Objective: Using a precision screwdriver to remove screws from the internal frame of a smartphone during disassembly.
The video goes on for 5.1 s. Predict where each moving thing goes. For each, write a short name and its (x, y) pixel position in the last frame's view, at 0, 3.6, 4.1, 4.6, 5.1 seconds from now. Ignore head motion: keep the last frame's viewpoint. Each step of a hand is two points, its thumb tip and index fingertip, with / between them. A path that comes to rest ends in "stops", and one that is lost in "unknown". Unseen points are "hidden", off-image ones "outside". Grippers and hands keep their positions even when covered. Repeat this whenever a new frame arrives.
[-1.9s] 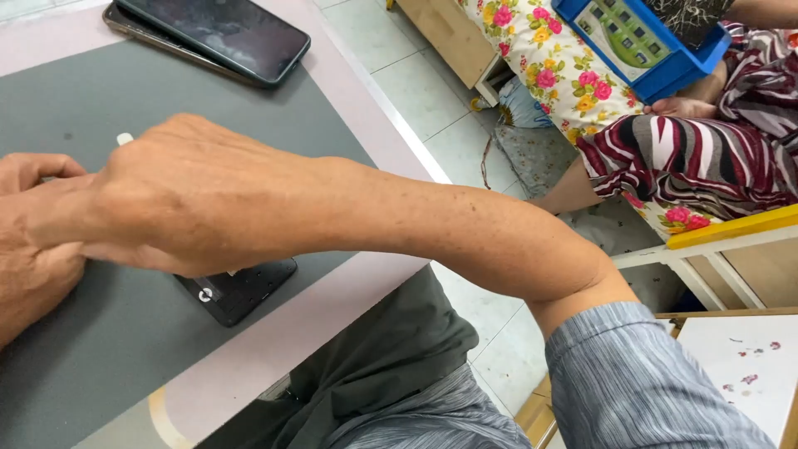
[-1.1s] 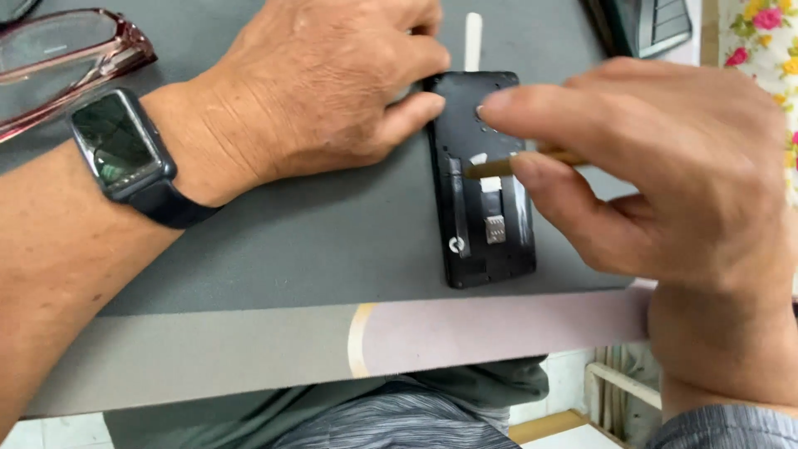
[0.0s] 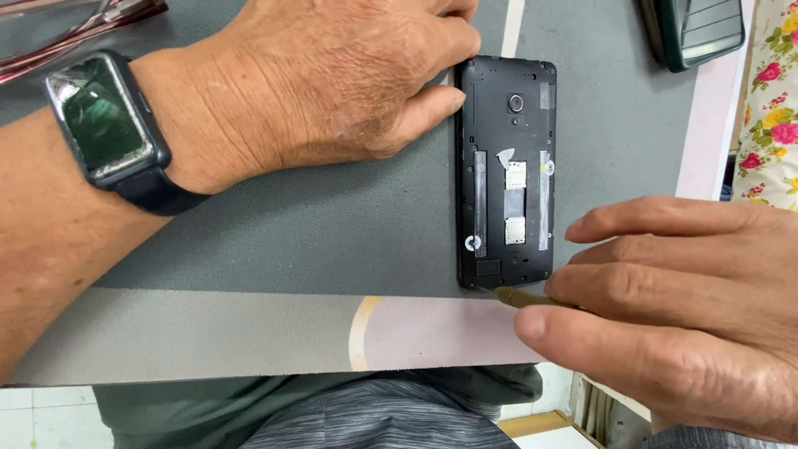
gold precision screwdriver: hidden (489, 306) (566, 349) (559, 331) (490, 308)
left hand: (454, 98)/(427, 65) (445, 130)/(414, 75) (439, 125)/(416, 70) (437, 133)/(407, 77) (439, 122)/(400, 79)

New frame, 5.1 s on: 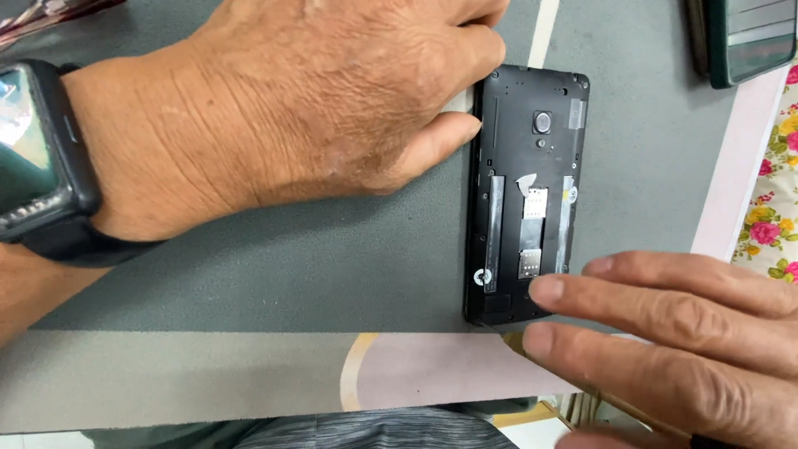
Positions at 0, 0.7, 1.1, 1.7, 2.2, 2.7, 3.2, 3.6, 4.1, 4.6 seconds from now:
gold precision screwdriver: (515, 340) (519, 347) (608, 393) (605, 395) (513, 341) (514, 346) (593, 391) (597, 390) (654, 436) (524, 352)
left hand: (467, 126)/(426, 76) (465, 133)/(445, 63) (464, 128)/(448, 63) (464, 126)/(445, 64) (462, 126)/(429, 70) (466, 126)/(437, 68) (467, 127)/(440, 66) (467, 127)/(439, 62) (466, 125)/(447, 61) (468, 118)/(442, 66)
right hand: (563, 414)/(572, 360) (561, 411)/(536, 350) (548, 416)/(561, 341) (531, 419)/(583, 365) (561, 397)/(523, 372) (566, 394)/(523, 349) (549, 410)/(575, 356) (540, 412)/(574, 361) (548, 412)/(519, 338) (550, 425)/(540, 355)

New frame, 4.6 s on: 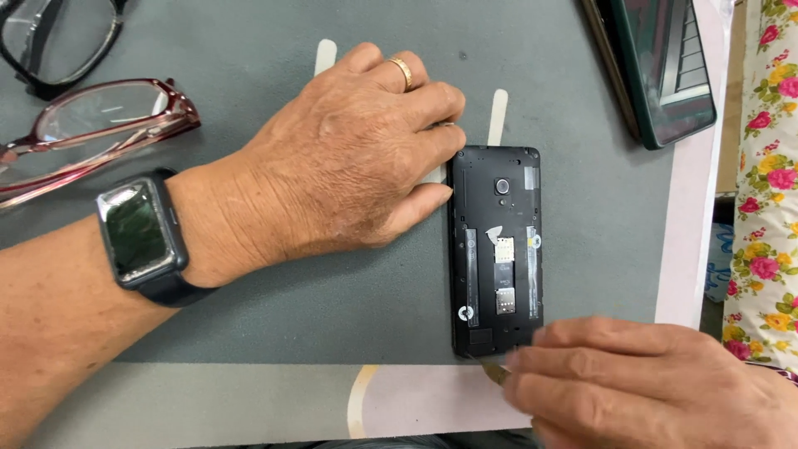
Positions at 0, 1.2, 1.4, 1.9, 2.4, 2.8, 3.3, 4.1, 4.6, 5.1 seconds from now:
gold precision screwdriver: (496, 372) (649, 160) (628, 152) (619, 154) (624, 151) (602, 137) (605, 130) (645, 130) stops
left hand: (445, 186)/(422, 149) (448, 195)/(469, 154) (450, 191)/(466, 156) (448, 198)/(468, 157) (445, 198)/(464, 159) (448, 195)/(469, 158) (450, 199)/(476, 173) stops
right hand: (520, 434)/(508, 373) (652, 125)/(646, 112) (657, 116)/(645, 107) (655, 120)/(636, 115) (661, 120)/(639, 115) (636, 113)/(600, 79) (631, 81)/(612, 52) (600, 106)/(615, 63) (615, 123)/(615, 48) (628, 111)/(614, 52)

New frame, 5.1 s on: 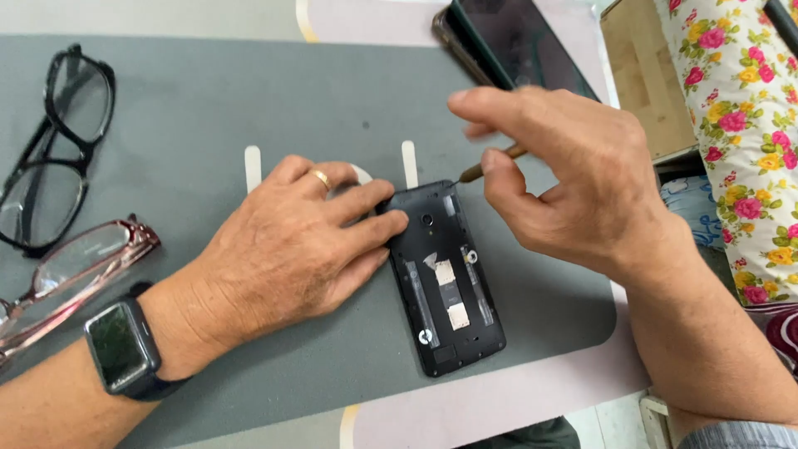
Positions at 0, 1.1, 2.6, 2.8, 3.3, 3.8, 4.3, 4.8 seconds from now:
gold precision screwdriver: (509, 155) (511, 163) (513, 155) (482, 173) (517, 156) (508, 162) (515, 157) (519, 161)
right hand: (498, 143)/(462, 108) (491, 150)/(464, 117) (472, 144)/(473, 114) (509, 125)/(470, 119) (505, 147)/(463, 112) (505, 155)/(459, 119) (482, 152)/(466, 124) (504, 161)/(478, 117)

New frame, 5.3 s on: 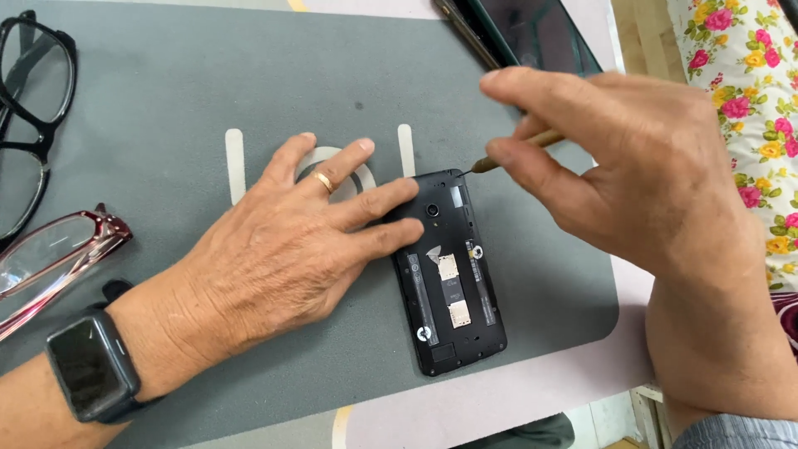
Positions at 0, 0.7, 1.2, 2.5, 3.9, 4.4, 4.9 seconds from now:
gold precision screwdriver: (536, 142) (502, 159) (535, 142) (517, 155) (527, 145) (525, 150) (530, 143)
left hand: (368, 242)/(418, 225) (367, 238)/(410, 232) (363, 239)/(407, 232) stops
right hand: (493, 138)/(495, 94) (508, 143)/(459, 126) (489, 129)/(487, 96) (519, 144)/(465, 105) (492, 133)/(474, 91) (507, 133)/(479, 100) (499, 130)/(486, 90)

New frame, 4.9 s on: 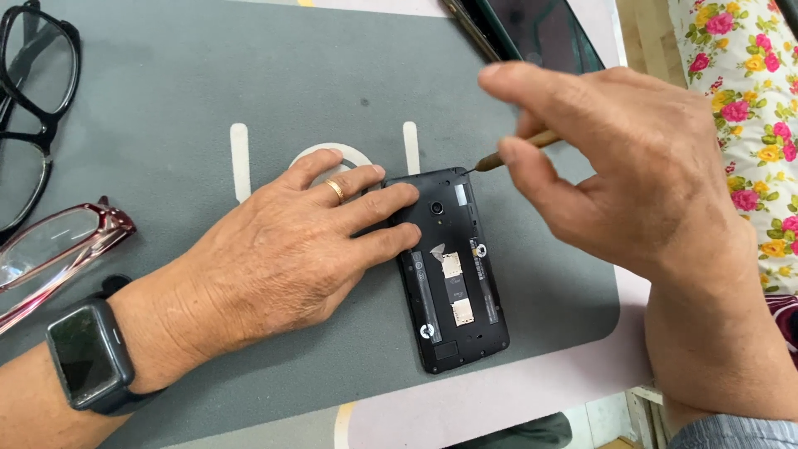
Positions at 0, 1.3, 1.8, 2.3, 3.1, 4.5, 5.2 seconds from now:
gold precision screwdriver: (537, 141) (535, 146) (530, 138) (539, 139) (539, 138) (531, 163) (487, 172)
right hand: (506, 127)/(495, 87) (518, 120)/(491, 86) (494, 130)/(491, 84) (511, 122)/(503, 96) (515, 112)/(494, 99) (485, 133)/(485, 121) (516, 151)/(460, 124)

